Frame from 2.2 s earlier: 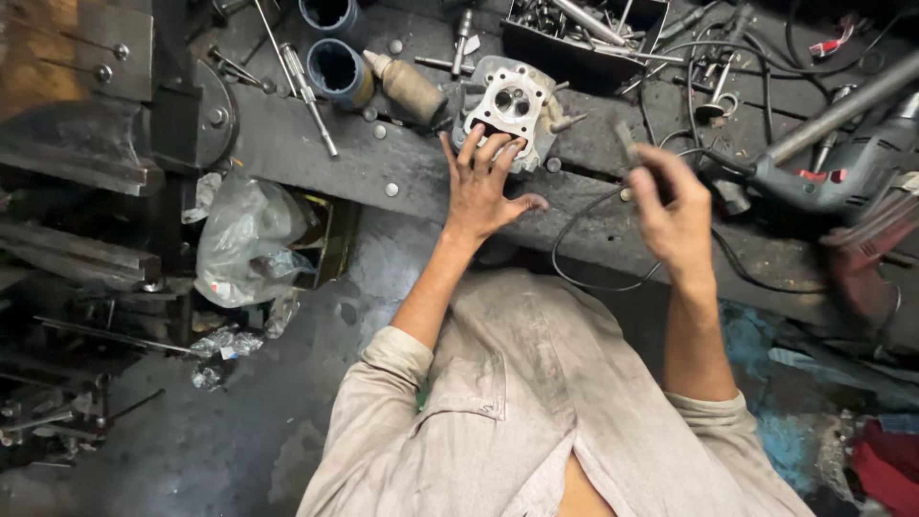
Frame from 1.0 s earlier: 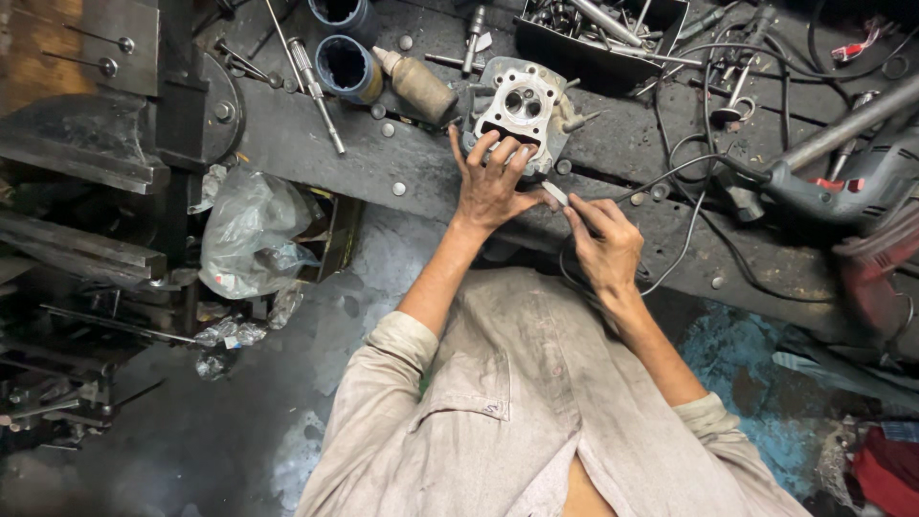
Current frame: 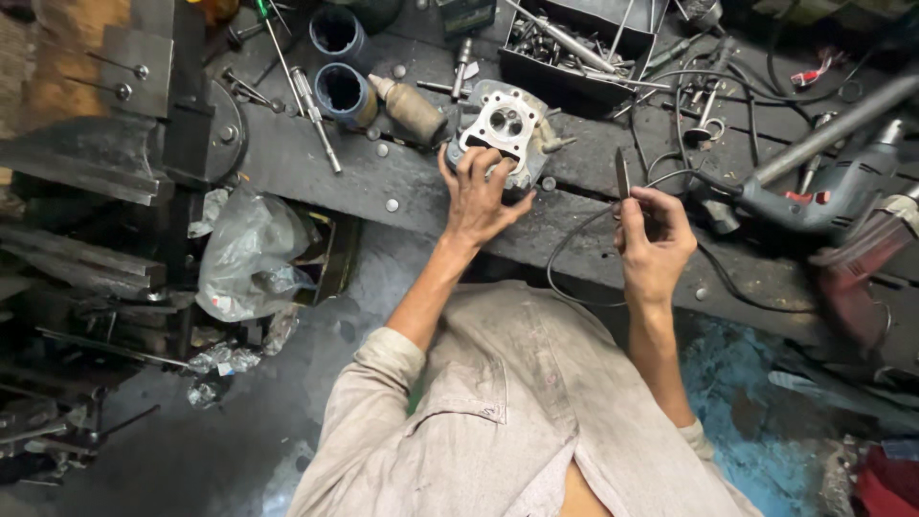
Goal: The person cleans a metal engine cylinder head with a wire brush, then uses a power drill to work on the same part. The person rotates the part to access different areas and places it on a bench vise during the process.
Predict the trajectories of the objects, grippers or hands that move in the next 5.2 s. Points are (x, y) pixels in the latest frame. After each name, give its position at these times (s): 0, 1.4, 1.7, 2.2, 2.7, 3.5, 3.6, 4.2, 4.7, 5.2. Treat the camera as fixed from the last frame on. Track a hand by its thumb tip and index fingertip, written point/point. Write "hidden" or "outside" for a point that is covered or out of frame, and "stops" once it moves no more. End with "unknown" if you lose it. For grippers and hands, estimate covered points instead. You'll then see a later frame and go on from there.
finned metal engine cylinder head: (501, 136) (480, 187) stops
flat metal scraper file: (623, 181) (555, 234) (555, 235) (559, 231) (558, 234) (557, 232) (557, 231) (557, 230) (556, 232) (559, 225)
left hand: (535, 192)/(514, 158) (554, 233)/(524, 178) (556, 233)/(526, 181) (558, 231)/(528, 185) (558, 235)/(526, 183) (556, 230)/(529, 175) (557, 229)/(528, 174) (556, 228)/(525, 180) (555, 233)/(530, 173) (556, 223)/(528, 182)
right hand: (626, 201)/(634, 191) (554, 242)/(560, 231) (556, 240)/(562, 229) (563, 237)/(566, 224) (556, 241)/(559, 228) (557, 238)/(559, 226) (554, 237)/(559, 225) (555, 236)/(560, 224) (554, 237)/(558, 225) (558, 232)/(564, 219)

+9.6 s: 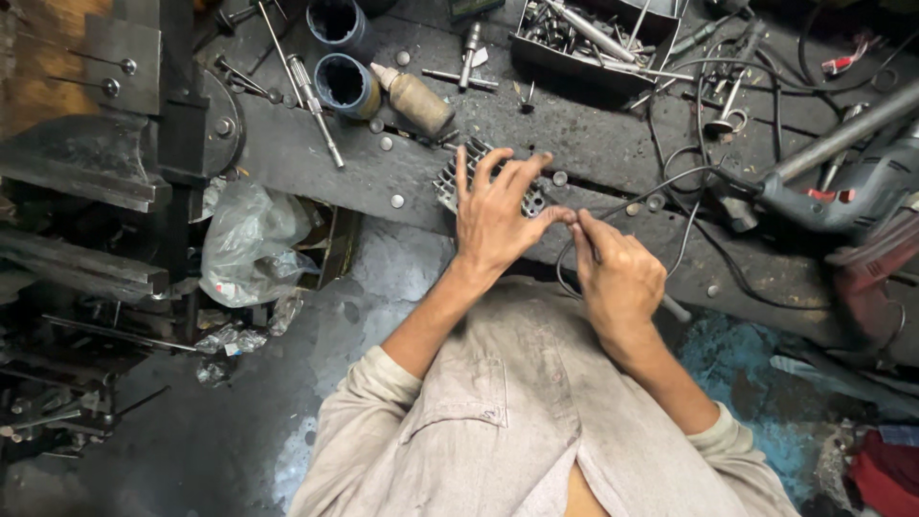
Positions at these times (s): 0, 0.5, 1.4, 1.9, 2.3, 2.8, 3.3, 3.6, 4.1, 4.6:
left hand: (570, 216)/(546, 154) (573, 228)/(544, 149) (565, 201)/(529, 149) (570, 225)/(546, 163) (569, 228)/(543, 161) (572, 216)/(540, 158) (569, 218)/(535, 139) (568, 222)/(542, 154) (569, 222)/(541, 156) (570, 232)/(549, 157)

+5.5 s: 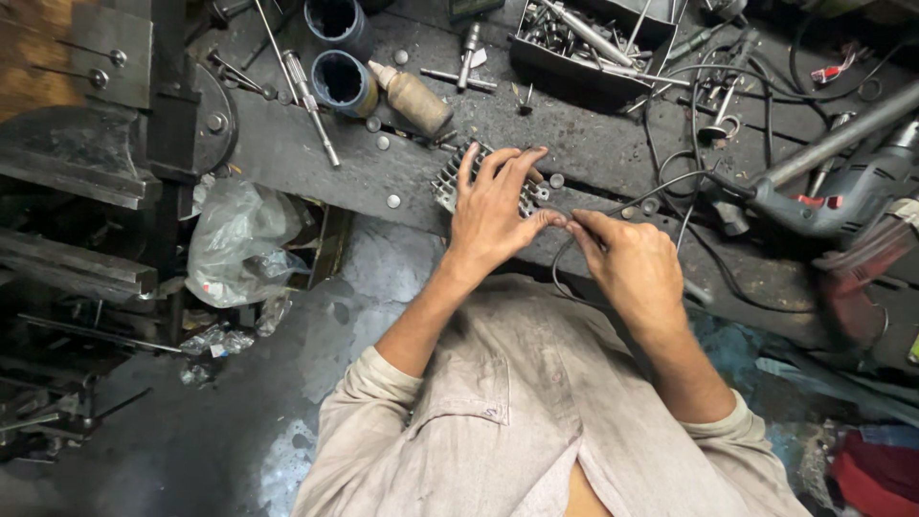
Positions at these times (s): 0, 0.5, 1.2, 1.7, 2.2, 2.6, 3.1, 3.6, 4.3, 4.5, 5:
left hand: (564, 222)/(539, 145) (560, 233)/(546, 155) (562, 215)/(539, 139) (561, 235)/(549, 148) (569, 222)/(545, 143) (570, 222)/(547, 145) (570, 228)/(548, 152) (558, 252)/(555, 158) (550, 233)/(558, 171) (544, 231)/(524, 172) (522, 239)/(536, 180)
right hand: (570, 229)/(578, 216) (569, 232)/(575, 219) (569, 223)/(578, 210) (570, 224)/(575, 210) (572, 229)/(579, 214) (577, 228)/(583, 213) (577, 235)/(583, 219) (565, 244)/(572, 230) (588, 239)/(596, 222) (600, 230)/(608, 213) (590, 237)/(596, 214)

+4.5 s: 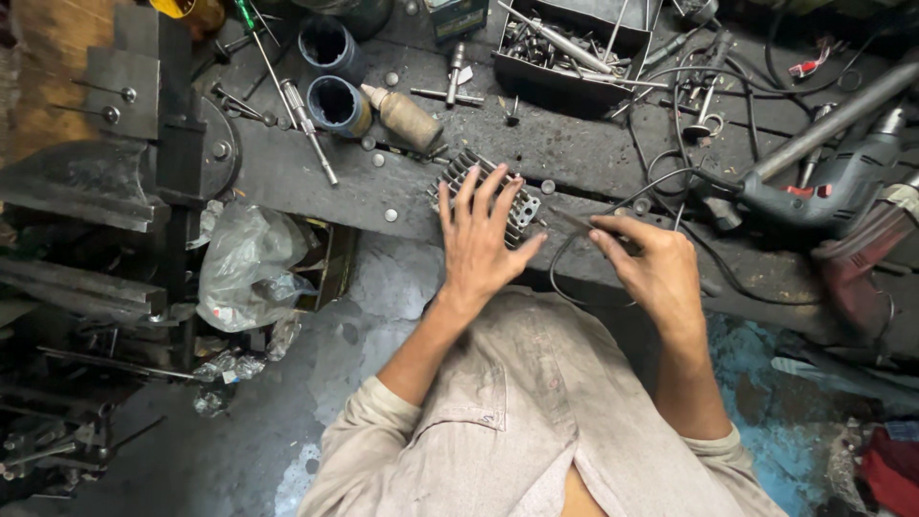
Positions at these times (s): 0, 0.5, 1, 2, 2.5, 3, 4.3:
finned metal engine cylinder head: (485, 197) (489, 197) (496, 183) (486, 183) (490, 182) stops
flat metal scraper file: (579, 223) (570, 227) (533, 231) (525, 223) (535, 229) (533, 227) (537, 235)
left hand: (539, 238)/(516, 181) (519, 246)/(529, 189) (507, 254)/(505, 194) (525, 227)/(481, 193) (534, 234)/(487, 191) (534, 231)/(486, 193) (537, 238)/(491, 192)
right hand: (593, 234)/(600, 217) (584, 241)/(589, 219) (552, 240)/(551, 221) (534, 231)/(534, 215) (546, 238)/(543, 220) (542, 235)/(542, 217) (542, 244)/(544, 226)

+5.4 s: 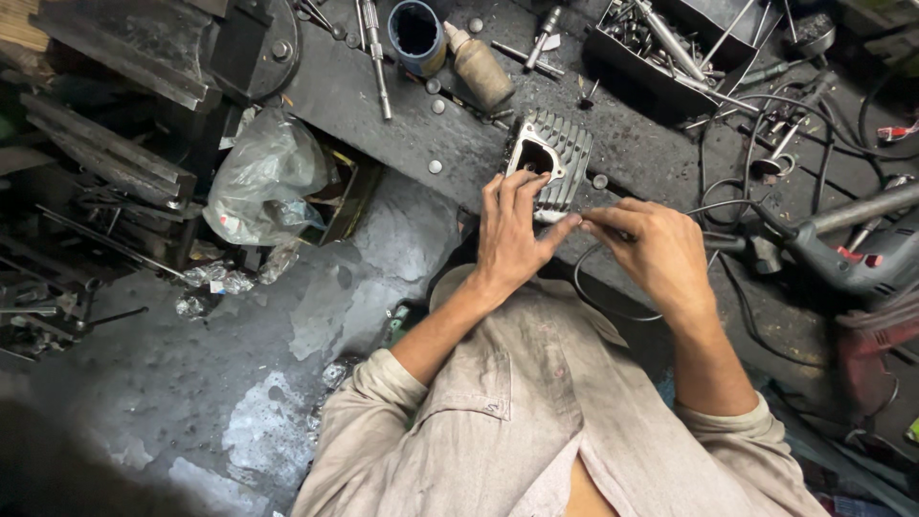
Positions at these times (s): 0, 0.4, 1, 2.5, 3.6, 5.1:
flat metal scraper file: (577, 220) (582, 222) (581, 220) (586, 235) (583, 226) (628, 245)
left hand: (576, 220)/(541, 175) (578, 224)/(543, 174) (578, 223)/(543, 175) (582, 237)/(548, 172) (578, 228)/(543, 172) (588, 213)/(576, 143)
right hand: (585, 230)/(592, 215) (589, 232)/(591, 217) (587, 230)/(591, 213) (588, 242)/(597, 228) (585, 237)/(594, 222) (642, 258)/(651, 241)

